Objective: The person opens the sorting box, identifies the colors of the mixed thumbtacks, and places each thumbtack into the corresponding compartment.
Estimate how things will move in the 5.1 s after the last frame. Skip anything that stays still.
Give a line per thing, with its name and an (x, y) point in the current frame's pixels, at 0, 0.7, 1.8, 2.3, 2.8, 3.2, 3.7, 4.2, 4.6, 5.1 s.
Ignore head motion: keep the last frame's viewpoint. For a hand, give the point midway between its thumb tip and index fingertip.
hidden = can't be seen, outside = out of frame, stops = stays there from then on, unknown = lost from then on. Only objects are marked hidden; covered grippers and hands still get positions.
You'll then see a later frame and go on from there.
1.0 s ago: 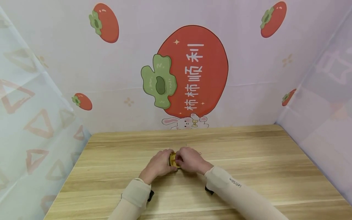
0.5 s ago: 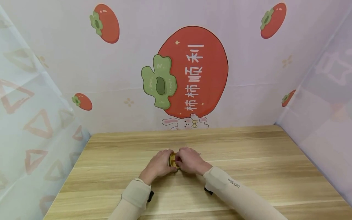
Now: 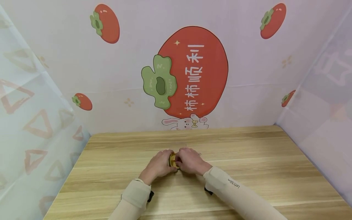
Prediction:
gold thumbtack: hidden hidden hidden hidden (197, 154) (194, 152) (192, 149) (191, 150) (189, 154) (185, 155)
right hand: (174, 164) (187, 159) (196, 158) (196, 159) (195, 156) (192, 153) (191, 151) (189, 152) (187, 155) (184, 157)

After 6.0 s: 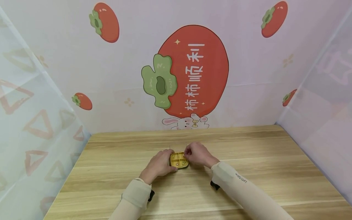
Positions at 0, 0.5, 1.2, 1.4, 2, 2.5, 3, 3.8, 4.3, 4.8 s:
silver thumbtack: hidden hidden hidden hidden (198, 153) (198, 153) (198, 153) (198, 152) (195, 153) (188, 155)
right hand: (182, 157) (182, 157) (184, 156) (188, 155) (199, 153) (197, 155) (197, 155) (196, 154) (194, 153) (186, 155)

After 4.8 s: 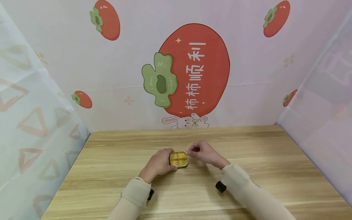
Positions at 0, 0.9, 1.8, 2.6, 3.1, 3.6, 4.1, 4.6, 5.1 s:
silver thumbtack: (188, 154) (178, 155) stops
right hand: (186, 155) (175, 157) (174, 158) (175, 158) (187, 155) (197, 154) (196, 154) (196, 154) (193, 151)

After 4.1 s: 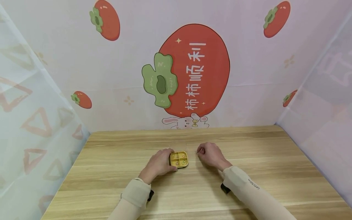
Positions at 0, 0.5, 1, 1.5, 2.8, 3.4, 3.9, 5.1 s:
silver thumbtack: (197, 153) (198, 153) (195, 152) (192, 150) (180, 157) (178, 156) stops
right hand: (196, 154) (196, 155) (193, 152) (191, 151) (178, 158) (175, 158) (175, 158) (190, 154)

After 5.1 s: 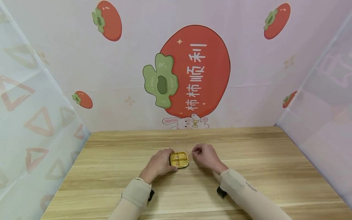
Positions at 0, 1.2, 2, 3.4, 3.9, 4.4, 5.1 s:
rose-gold thumbtack: hidden (200, 153) (196, 153) (181, 159) (179, 161) stops
right hand: (190, 154) (199, 154) (195, 153) (180, 160) (176, 163) stops

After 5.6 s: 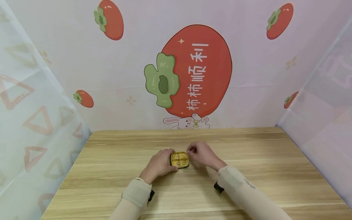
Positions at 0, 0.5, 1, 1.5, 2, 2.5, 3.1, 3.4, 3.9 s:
right hand: (185, 154) (186, 140) (181, 143) (181, 153) (181, 158) (181, 160) stops

